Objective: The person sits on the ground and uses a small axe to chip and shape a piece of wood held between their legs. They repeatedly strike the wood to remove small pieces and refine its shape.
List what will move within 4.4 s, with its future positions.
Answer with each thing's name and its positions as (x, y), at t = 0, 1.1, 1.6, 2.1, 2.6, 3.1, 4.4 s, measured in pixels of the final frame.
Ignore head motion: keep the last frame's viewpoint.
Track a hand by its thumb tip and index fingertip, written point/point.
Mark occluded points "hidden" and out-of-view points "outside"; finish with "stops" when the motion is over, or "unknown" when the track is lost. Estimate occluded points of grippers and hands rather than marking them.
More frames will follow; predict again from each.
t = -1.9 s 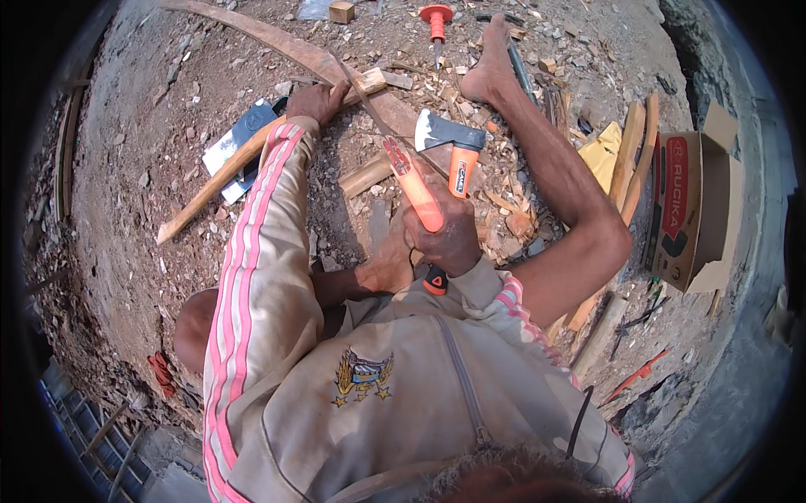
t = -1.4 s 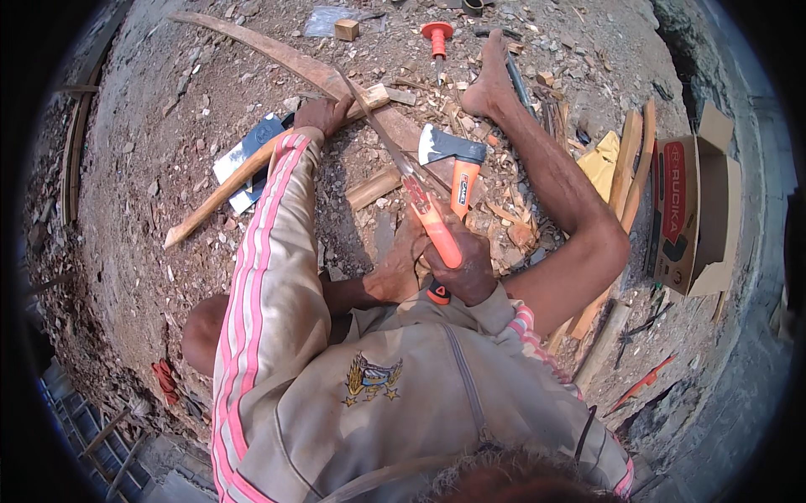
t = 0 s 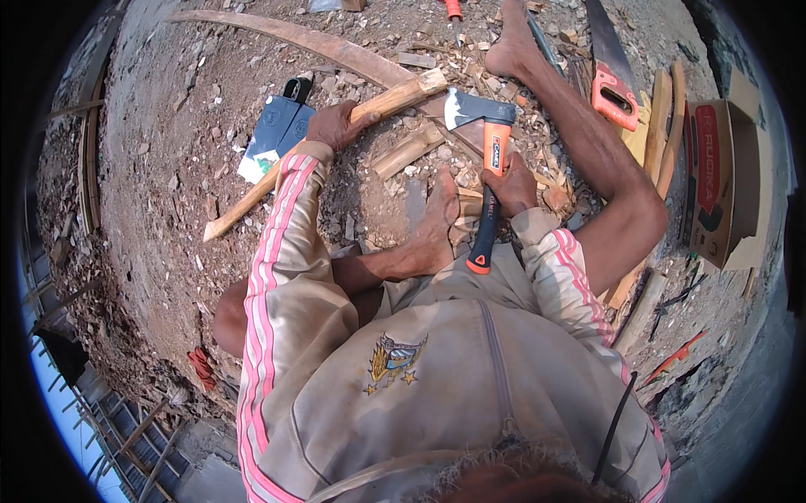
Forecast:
small axe with orange and black handle: (494, 170) (483, 128) (512, 111) (478, 134) (511, 111) (478, 132) (477, 130)
left hand: (377, 113)/(352, 116) (343, 125)/(325, 138) stops
right hand: (483, 170)/(501, 170) (463, 114)/(470, 111) (490, 102)/(496, 99) (461, 123)/(468, 119) (490, 100)/(495, 97) (459, 126)/(464, 120) (463, 122)/(467, 114)

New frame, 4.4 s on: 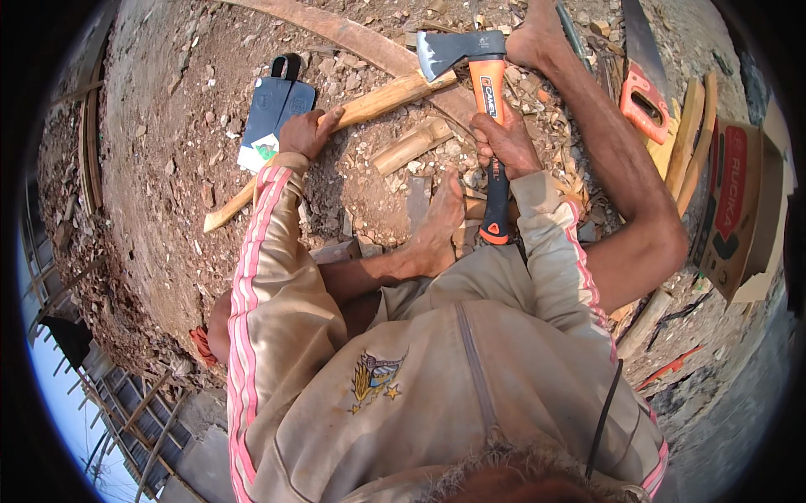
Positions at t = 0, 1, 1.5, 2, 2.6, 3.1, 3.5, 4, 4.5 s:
small axe with orange and black handle: (491, 123) (506, 124) (509, 127) (495, 129) (505, 118) (496, 116) (494, 99) (488, 100) (488, 100)
curved wooden hoe handle: (322, 124) (320, 121) (320, 130) (309, 126) (222, 103) (298, 11) (366, 25) (370, 33) (377, 29)
left hand: (341, 110)/(325, 125) (338, 99)/(321, 127) (350, 117)/(325, 104) (312, 113)/(327, 115) (268, 66)/(250, 82) outside/(248, 8) outside outside outside
right hand: (476, 116)/(481, 107) (483, 119)/(491, 112) (491, 118)/(499, 114) (474, 117)/(481, 111) (482, 116)/(486, 103) (480, 119)/(492, 110) (475, 99)/(491, 86) (471, 100)/(485, 88) (472, 100)/(484, 91)

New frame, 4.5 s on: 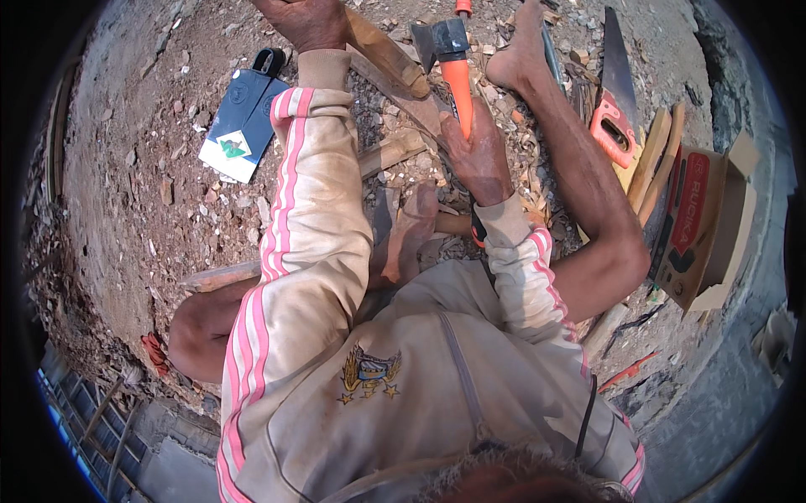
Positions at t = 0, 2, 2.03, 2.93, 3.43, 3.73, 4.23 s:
curved wooden hoe handle: (365, 38) (362, 34) (361, 34) (353, 30) (384, 44) (373, 40) (357, 28)

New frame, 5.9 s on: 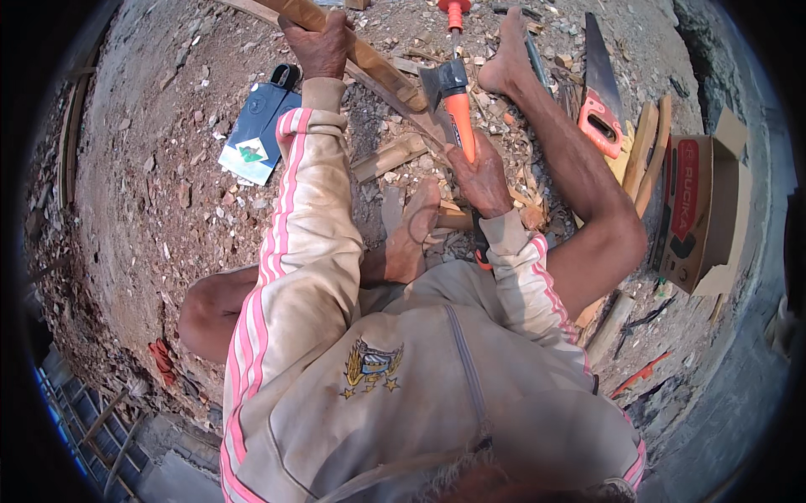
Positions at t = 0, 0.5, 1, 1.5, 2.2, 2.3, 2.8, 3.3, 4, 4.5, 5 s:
small axe with orange and black handle: (467, 141) (671, 283) (562, 236) hidden hidden hidden hidden hidden hidden hidden hidden
curved wooden hoe handle: (315, 23) (250, 113) (278, 147) (285, 155) (275, 146) (262, 129) (164, 173) (133, 195) (91, 147) (132, 65) (125, 154)
blue metal hoe blade with sticker: (259, 128) (259, 128) (259, 128) (259, 128) (259, 128) (259, 128) (259, 128) (259, 128) (259, 128) (259, 128) (269, 145)
left hand: (340, 18)/(319, 11) (307, 96)/(310, 98) (303, 126)/(313, 131) (336, 147)/(317, 157) (353, 163)/(349, 128) (342, 135)/(331, 96) (243, 90)/(224, 82) (246, 103)/(228, 94) (258, 88)/(234, 87) (265, 72)/(244, 70) (297, 99)/(287, 83)
right hand: (453, 152)/(463, 139) (666, 267)/(671, 260) (552, 232)/(566, 230) (567, 222)/(574, 223) (513, 153)/(529, 140) (497, 152)/(515, 136) (517, 146)/(534, 131) (478, 168)/(491, 145) (527, 228)/(534, 203) (526, 230)/(536, 198) (528, 198)/(533, 179)

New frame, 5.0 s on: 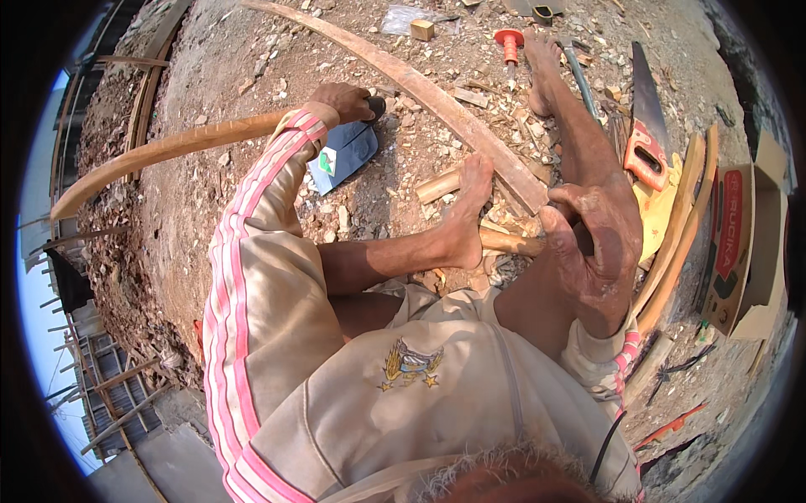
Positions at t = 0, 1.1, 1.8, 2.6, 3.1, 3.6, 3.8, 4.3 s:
curved wooden hoe handle: (208, 136) (263, 198) (222, 197) (250, 135) (239, 94) (228, 89) (238, 100) (269, 103)
blue metal hoe blade with sticker: (343, 151) (362, 216) (361, 163) (417, 146) (441, 143) (438, 149) (430, 154) (408, 151)
left hand: (371, 114)/(363, 98) (363, 160)/(361, 108) (355, 104)/(344, 67) (443, 95)/(433, 82) (460, 91)/(458, 75) (492, 68)/(480, 65) (487, 73)/(489, 78) (396, 126)/(390, 104)
right hand: (554, 206)/(559, 189) (368, 149)/(383, 74) (417, 62)/(400, 69) (458, 124)/(471, 120) (524, 110)/(524, 114) (523, 123)/(529, 127) (528, 145)/(534, 149) (522, 157)/(530, 161)

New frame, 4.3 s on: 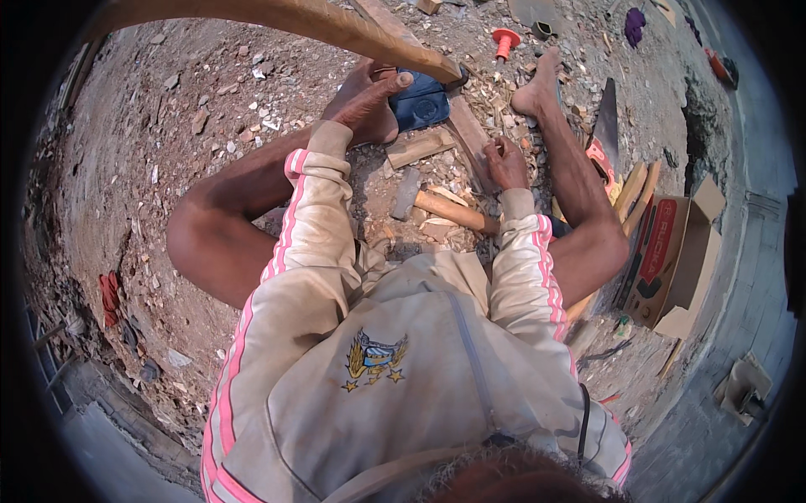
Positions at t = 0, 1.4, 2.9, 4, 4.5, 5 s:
curved wooden hoe handle: (277, 13) (219, 54) (207, 91) (245, 82) (241, 58) (268, 19)
blue metal hoe blade with sticker: (421, 101) (329, 81) (297, 90) (327, 87) (390, 96) (413, 112)
left hand: (407, 76)/(394, 56) (129, 74)/(151, 65) (161, 108)/(170, 108) (280, 43)/(279, 52) (400, 65)/(400, 43) (447, 79)/(435, 70)
right hand: (488, 143)/(492, 149) (451, 107)/(447, 107) (452, 118)/(447, 122) (468, 167)/(469, 155) (476, 169)/(480, 166) (485, 185)/(486, 180)

